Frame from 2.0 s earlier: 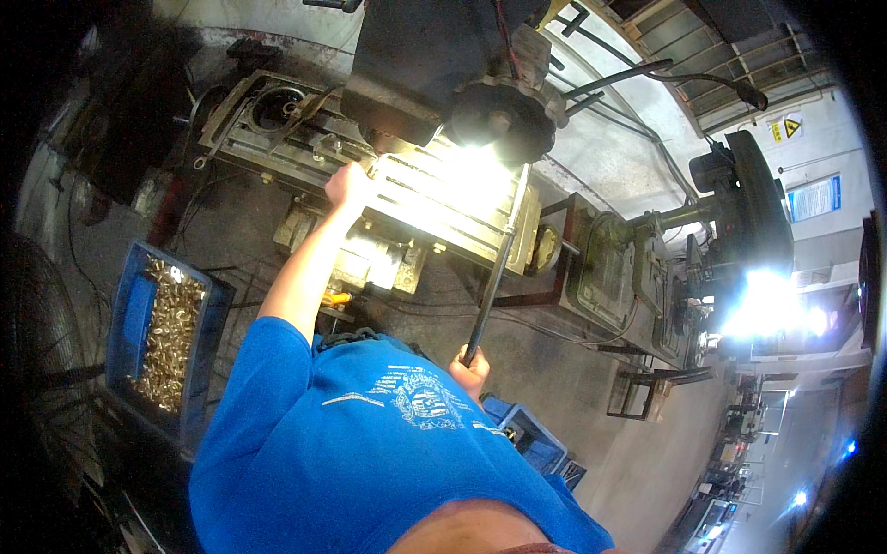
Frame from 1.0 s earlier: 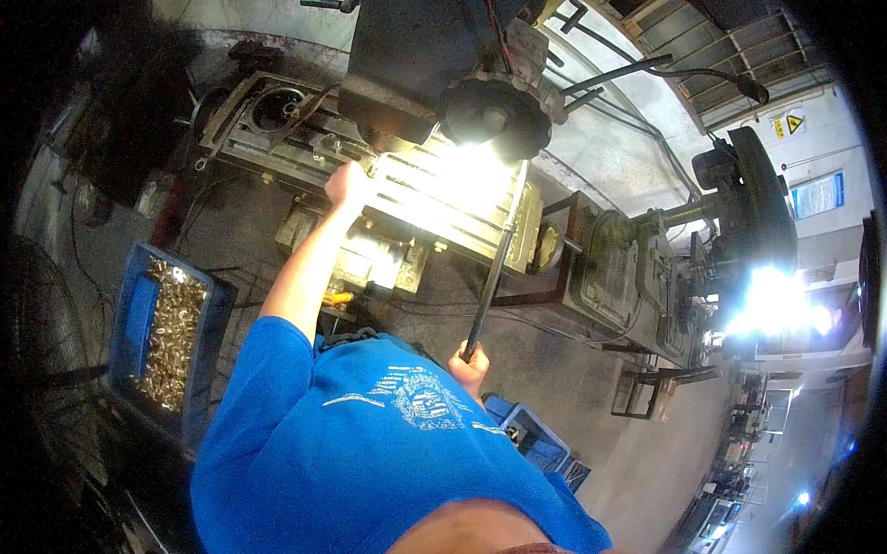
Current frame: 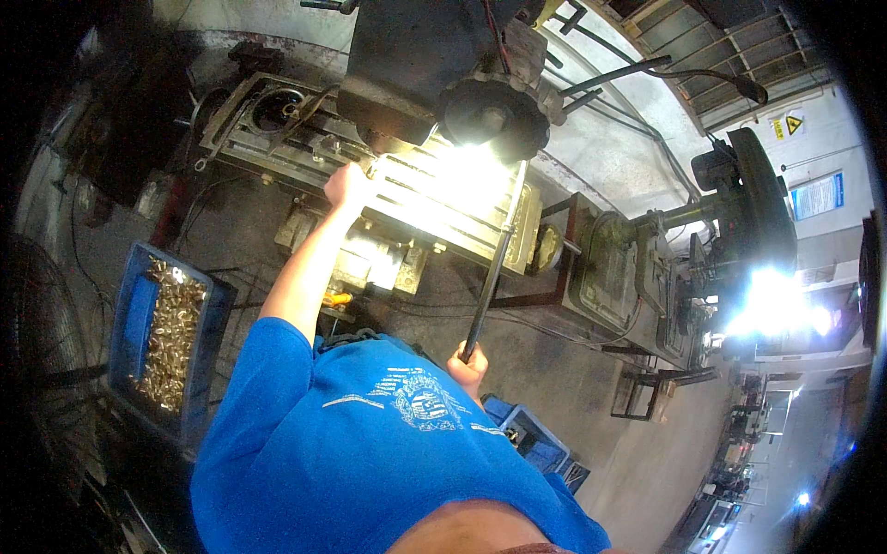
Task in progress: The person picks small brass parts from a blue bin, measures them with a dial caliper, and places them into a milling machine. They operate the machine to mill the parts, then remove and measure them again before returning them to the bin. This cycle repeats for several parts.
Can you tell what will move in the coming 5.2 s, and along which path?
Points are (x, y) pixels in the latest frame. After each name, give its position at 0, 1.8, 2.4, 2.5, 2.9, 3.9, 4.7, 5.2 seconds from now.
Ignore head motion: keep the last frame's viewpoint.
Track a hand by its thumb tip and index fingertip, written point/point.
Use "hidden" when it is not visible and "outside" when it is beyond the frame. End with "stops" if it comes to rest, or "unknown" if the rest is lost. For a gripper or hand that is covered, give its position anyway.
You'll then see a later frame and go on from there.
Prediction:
long black machine feed lever: (493, 267) (492, 263) (521, 275) (557, 290) (670, 252) hidden hidden hidden
small brass part: (373, 166) (372, 167) (368, 166) (367, 166) (378, 172) (416, 331) (407, 343) (365, 326)
dial caliper: hidden hidden hidden hidden hidden (460, 508) (518, 491) (421, 334)
left hand: (385, 169)/(357, 182) (384, 169)/(357, 182) (385, 171)/(357, 180) (382, 173)/(356, 182) (386, 174)/(376, 173) (404, 324)/(408, 325) (399, 339)/(414, 337) (353, 327)/(377, 309)
right hand: (451, 357)/(461, 355) (451, 349)/(458, 352) (487, 406)/(488, 397) (558, 454)/(540, 428) (556, 459)/(541, 420) (453, 501)/(459, 504) (496, 506)/(511, 490) (412, 382)/(404, 345)

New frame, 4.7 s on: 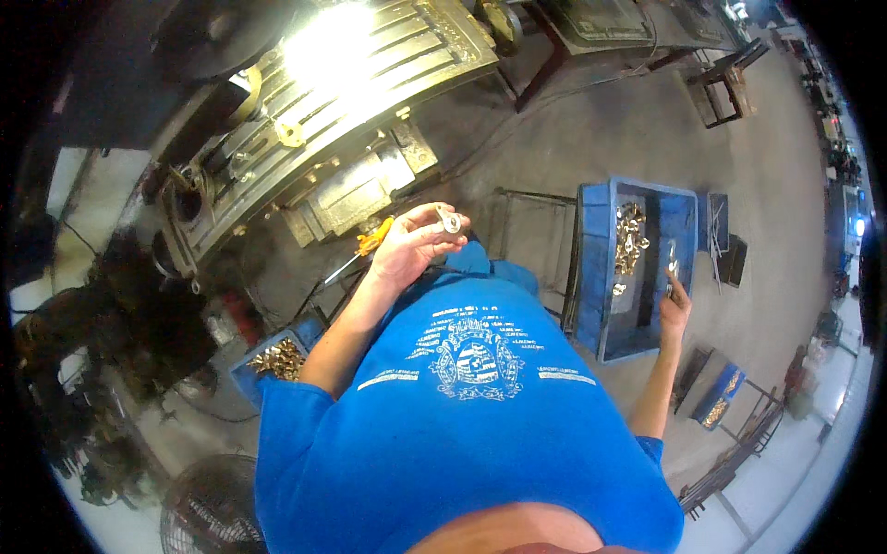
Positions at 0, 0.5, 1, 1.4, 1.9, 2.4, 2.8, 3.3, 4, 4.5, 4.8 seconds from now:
small brass part: (448, 222) (392, 250) (378, 262) (380, 254) (385, 251) (387, 245) (390, 240) (387, 240) (392, 244) (396, 246) (400, 252)
dial caliper: (674, 270) (440, 210) (414, 224) (422, 219) (431, 214) (431, 207) (427, 198) (422, 195) (424, 200) (426, 203) (432, 212)
left hand: (437, 227)/(450, 210) (384, 262)/(387, 227) (371, 272)/(371, 239) (374, 264)/(376, 235) (384, 260)/(376, 234) (382, 255)/(384, 226) (385, 246)/(389, 224) (385, 243)/(390, 229) (390, 248)/(394, 233) (395, 250)/(399, 236) (398, 254)/(404, 241)
right hand: (663, 299)/(667, 273) (475, 260)/(433, 236) (452, 265)/(416, 247) (456, 260)/(424, 242) (459, 254)/(430, 238) (479, 255)/(448, 238) (477, 234)/(475, 223) (475, 228)/(471, 214) (475, 229)/(478, 219) (475, 235)/(473, 223) (479, 246)/(482, 235)

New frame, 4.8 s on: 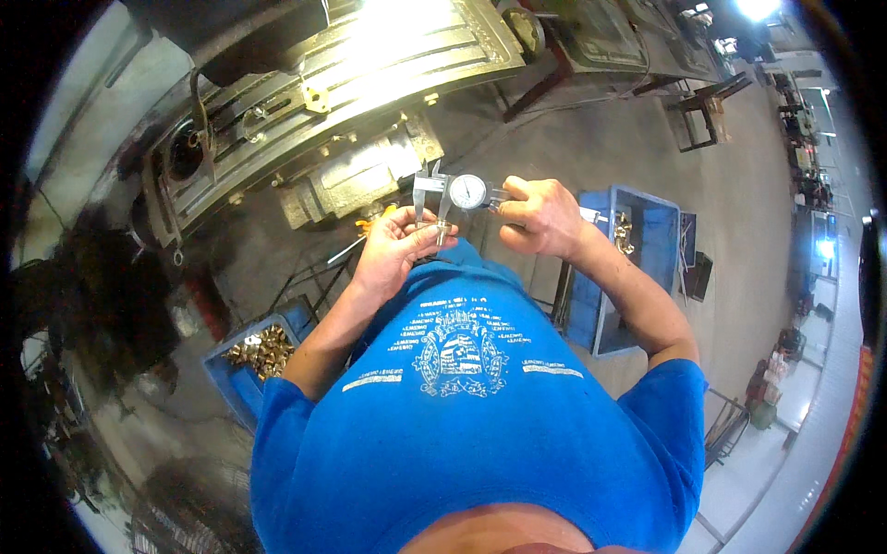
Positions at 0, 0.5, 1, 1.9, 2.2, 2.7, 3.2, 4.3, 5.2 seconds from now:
small brass part: (432, 227) (423, 235) (444, 243) (569, 263) (597, 263) (619, 283) (615, 251) hidden hidden
dial caliper: (468, 191) (461, 198) (487, 214) (595, 247) (624, 262) (640, 299) (625, 304) hidden hidden
left hand: (431, 229)/(435, 218) (423, 235)/(429, 225) (445, 245)/(449, 236) (571, 263)/(567, 255) (601, 269)/(595, 261) (623, 288)/(617, 289) (612, 261)/(612, 253) (427, 247)/(428, 237) (364, 243)/(361, 243)
right hand: (512, 227)/(516, 217) (505, 234)/(509, 225) (521, 257)/(521, 245) (608, 286)/(615, 284) (625, 300)/(629, 300) (629, 330)/(631, 330) (618, 317)/(621, 318) (601, 261)/(593, 246) (436, 214)/(412, 189)

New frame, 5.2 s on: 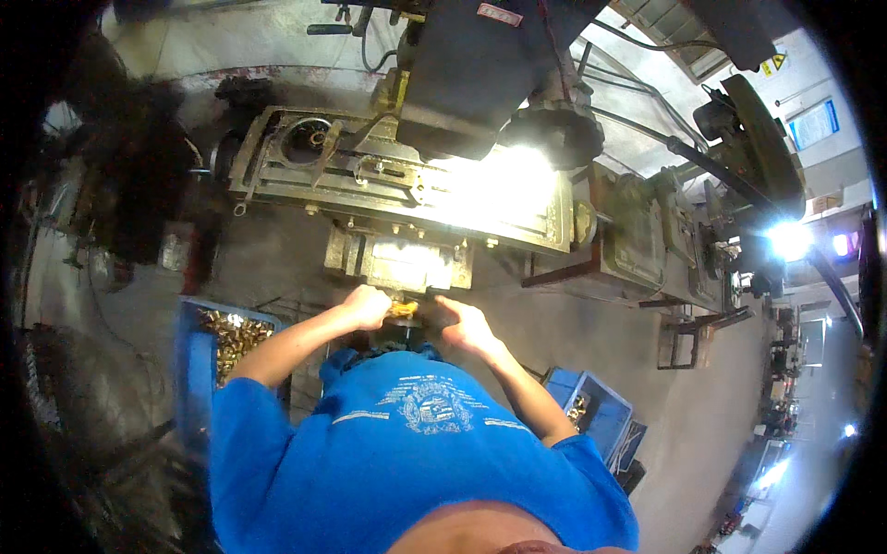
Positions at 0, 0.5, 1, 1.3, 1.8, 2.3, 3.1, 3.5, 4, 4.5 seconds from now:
yellow air blow gun with metal nozzle: (399, 309) (456, 317) (466, 241) (457, 238) (456, 293) (418, 288) (397, 308) stops
small brass part: hidden hidden hidden hidden hidden hidden hidden hidden (408, 297) (437, 281)
left hand: (379, 316)/(376, 314) (398, 283)/(397, 290) (397, 281)/(402, 273) (389, 267)/(392, 269) (380, 265)/(384, 258) (341, 288)/(348, 282) (261, 369)/(257, 360) (246, 367)/(243, 363) (419, 297)/(421, 285) (432, 293)/(436, 280)
right hand: (447, 329)/(440, 299) (467, 337)/(467, 315) (475, 262)/(475, 251) (469, 252)/(466, 235) (469, 310)/(468, 303) (422, 300)/(408, 291) (451, 319)/(445, 310) (460, 333)/(451, 320) (445, 316)/(416, 285) (457, 307)/(454, 275)

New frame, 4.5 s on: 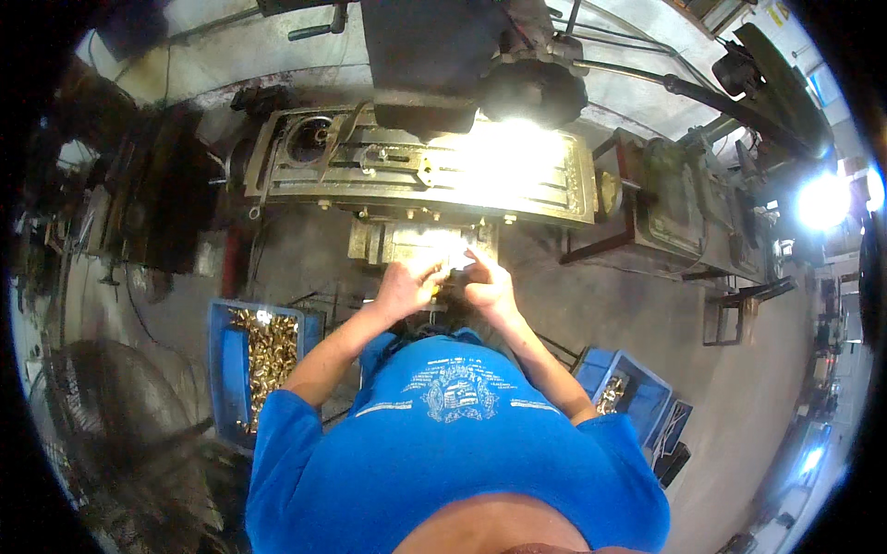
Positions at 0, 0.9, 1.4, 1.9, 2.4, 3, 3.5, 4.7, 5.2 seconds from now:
long black machine feed lever: (721, 102) (721, 102) (752, 131) (640, 250) (616, 230) (577, 233) (564, 231) (553, 224) (552, 224)
small brass part: (446, 263) (422, 162) (426, 165) (431, 169) (421, 169) (417, 171) (416, 167) (409, 169) (409, 169)
left hand: (442, 275)/(446, 261) (433, 164)/(424, 166) (437, 166)/(419, 181) (440, 172)/(425, 185) (433, 168)/(418, 185) (430, 166)/(409, 183) stops
right hand: (472, 288)/(466, 255) (569, 329)/(565, 302) unknown

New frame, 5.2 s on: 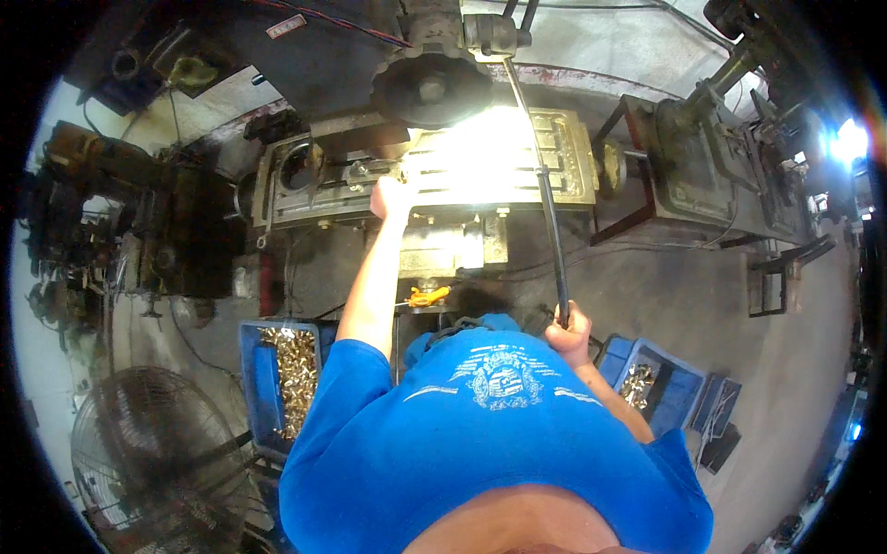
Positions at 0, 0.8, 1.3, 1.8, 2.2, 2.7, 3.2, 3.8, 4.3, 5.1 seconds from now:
right hand: (554, 327)/(559, 323) (552, 318)/(557, 315) (557, 314)/(563, 313) stops

